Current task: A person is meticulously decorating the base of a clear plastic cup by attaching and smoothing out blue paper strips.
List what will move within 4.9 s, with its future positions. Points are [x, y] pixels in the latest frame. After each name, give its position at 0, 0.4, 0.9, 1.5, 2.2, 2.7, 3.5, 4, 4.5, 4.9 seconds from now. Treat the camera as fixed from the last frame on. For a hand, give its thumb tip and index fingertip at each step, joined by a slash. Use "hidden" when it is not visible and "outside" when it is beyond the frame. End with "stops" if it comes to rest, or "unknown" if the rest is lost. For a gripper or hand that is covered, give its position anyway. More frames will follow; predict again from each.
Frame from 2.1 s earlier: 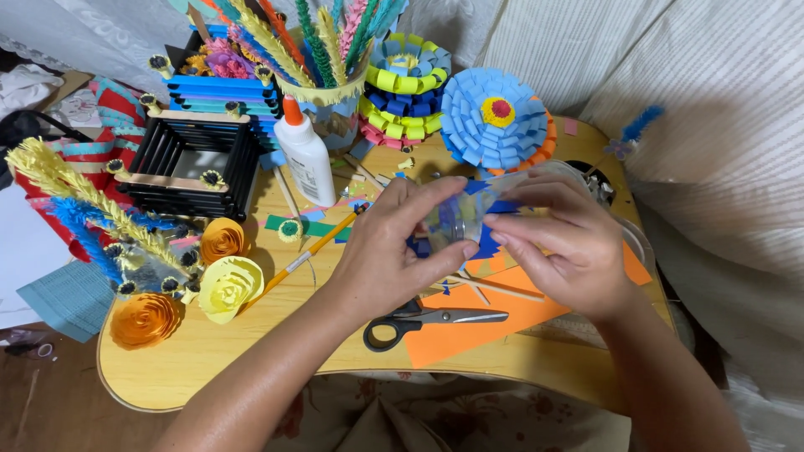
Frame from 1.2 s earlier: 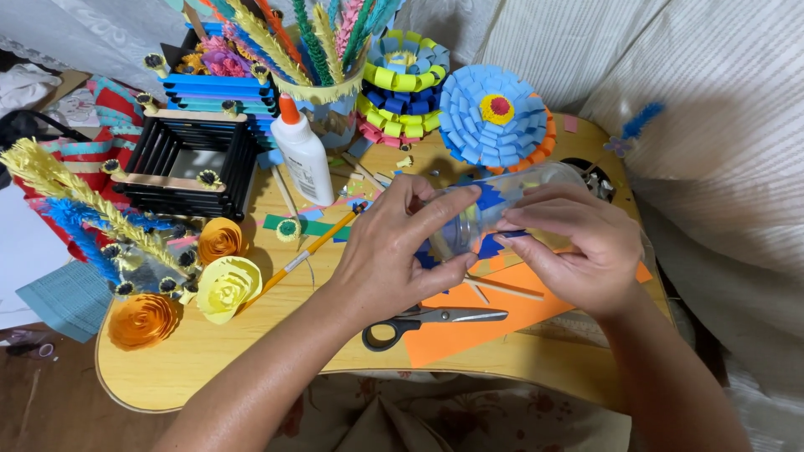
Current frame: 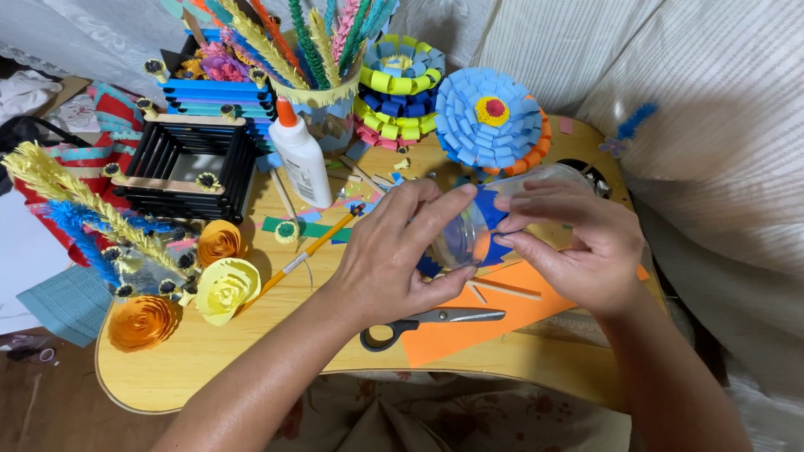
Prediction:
clear plastic cup with blue paper band: [507, 218] [506, 221] [507, 222] [492, 246] [485, 207] [486, 214] [480, 213] [475, 188] [441, 166] [431, 188]
left hand: [472, 259]/[469, 192] [473, 261]/[484, 212] [473, 268]/[462, 198] [460, 257]/[466, 185] [475, 299]/[445, 159] [451, 256]/[448, 166] [433, 214]/[450, 190] [402, 192]/[371, 113] [436, 202]/[366, 117] [452, 211]/[383, 124]
right hand: [497, 234]/[509, 224] [497, 239]/[514, 222] [502, 251]/[535, 152] [505, 242]/[493, 158] [521, 181]/[511, 154] [535, 173]/[518, 134] [568, 157]/[507, 143] [532, 214]/[537, 136] [484, 215]/[517, 135] [465, 227]/[491, 152]

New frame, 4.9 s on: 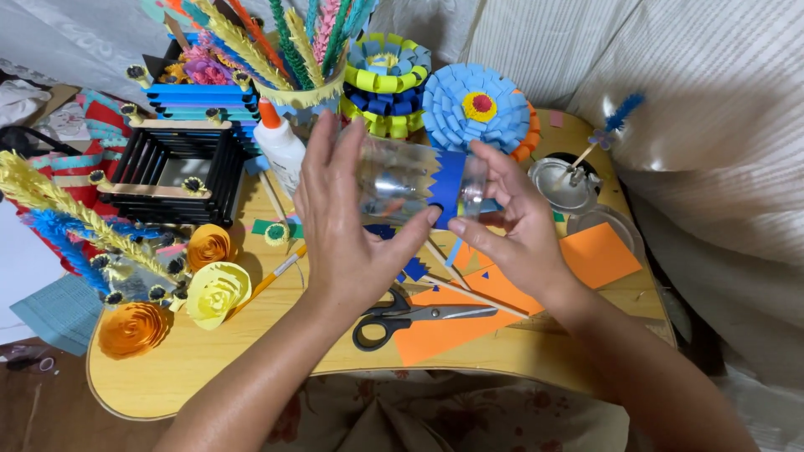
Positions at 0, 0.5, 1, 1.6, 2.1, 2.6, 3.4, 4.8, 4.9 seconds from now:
clear plastic cup with blue paper band: [415, 185] [450, 228] [445, 244] [446, 242] [446, 225] stops
left hand: [435, 207]/[361, 121] [451, 240]/[427, 161] [460, 247]/[448, 166] [452, 236]/[443, 162] [437, 233]/[422, 224] [424, 217]/[412, 235] [416, 220]/[415, 228] [423, 223]/[422, 229] [423, 224]/[424, 230]
right hand: [452, 222]/[475, 147] [487, 203]/[475, 171] [469, 241]/[455, 181] [471, 237]/[452, 180] [457, 234]/[461, 175] [450, 234]/[467, 173] stops

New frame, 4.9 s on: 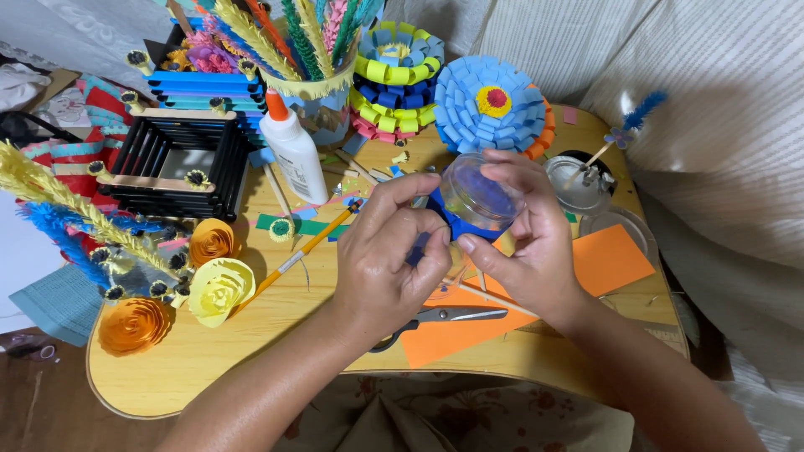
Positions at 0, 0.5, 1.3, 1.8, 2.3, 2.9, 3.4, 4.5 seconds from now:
clear plastic cup with blue paper band: [465, 223] [466, 224] [459, 226] [460, 220] [431, 166] [451, 171] [459, 169] [495, 227]
left hand: [436, 225]/[438, 231] [438, 224]/[434, 233] [458, 230]/[436, 206] [411, 185]/[406, 151] [424, 210]/[398, 136] [450, 236]/[402, 136] [452, 234]/[406, 135] [481, 271]/[449, 160]
right hand: [464, 235]/[487, 175] [465, 237]/[487, 176] [468, 235]/[477, 174] [462, 300]/[467, 295] [464, 259]/[504, 143] [455, 248]/[487, 144] [469, 234]/[497, 140] [543, 256]/[561, 175]

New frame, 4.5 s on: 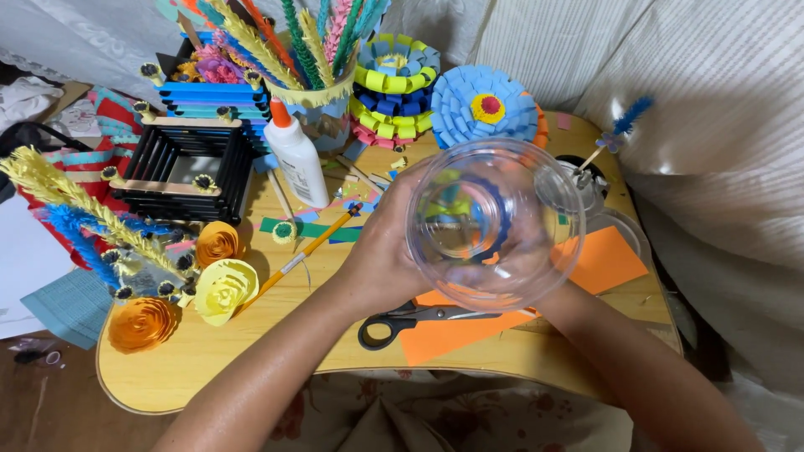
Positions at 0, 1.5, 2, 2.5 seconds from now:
clear plastic cup with blue paper band: [484, 223] [470, 153] [465, 151] [450, 145]
left hand: [472, 266]/[440, 162] [449, 223]/[439, 179] [443, 217]/[436, 174] [406, 184]/[414, 153]
right hand: [529, 250]/[544, 174] [463, 218]/[477, 144] [468, 224]/[478, 141] [462, 213]/[492, 135]

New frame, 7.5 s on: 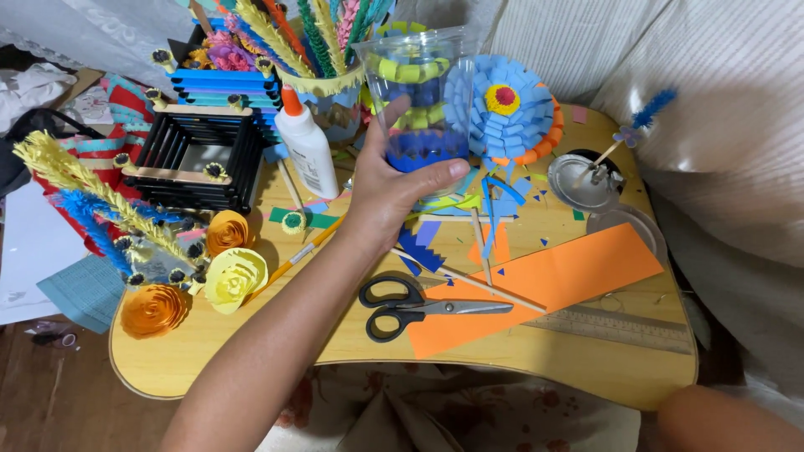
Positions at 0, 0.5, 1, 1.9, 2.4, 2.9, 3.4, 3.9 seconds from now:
clear plastic cup with blue paper band: [423, 103] [418, 96] [419, 97] [458, 120] [476, 124] [479, 115] [481, 122] [469, 120]
left hand: [460, 172]/[398, 97] [462, 173]/[403, 93] [463, 174]/[399, 93] [464, 177]/[425, 98] [481, 188]/[445, 101] [469, 183]/[438, 110] [480, 195]/[447, 126] [467, 186]/[442, 130]

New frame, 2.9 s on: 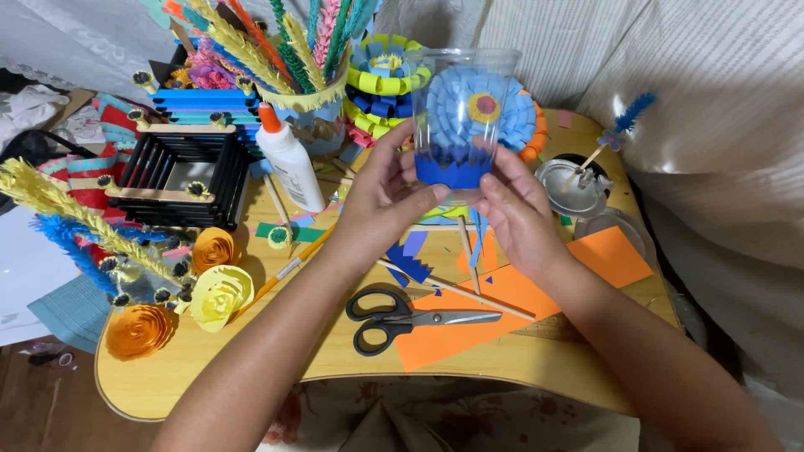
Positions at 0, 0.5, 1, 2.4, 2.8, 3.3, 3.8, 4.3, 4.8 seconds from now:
clear plastic cup with blue paper band: [457, 126] [460, 132] [449, 131] [469, 136] [465, 136] [463, 137] [466, 190] [458, 146] [446, 136]
left hand: [449, 193]/[418, 121] [460, 205]/[427, 137] [447, 196]/[423, 141] [468, 205]/[435, 143] [456, 205]/[427, 145] [449, 208]/[419, 146] [431, 212]/[427, 147] [446, 220]/[421, 148] [410, 188]/[410, 140]
right hand: [484, 182]/[473, 141] [471, 189]/[472, 147] [471, 182]/[475, 157] [469, 192]/[462, 156] [476, 187]/[472, 147] [468, 197]/[464, 147] [433, 222]/[468, 139] [470, 203]/[462, 154] [475, 190]/[465, 152]

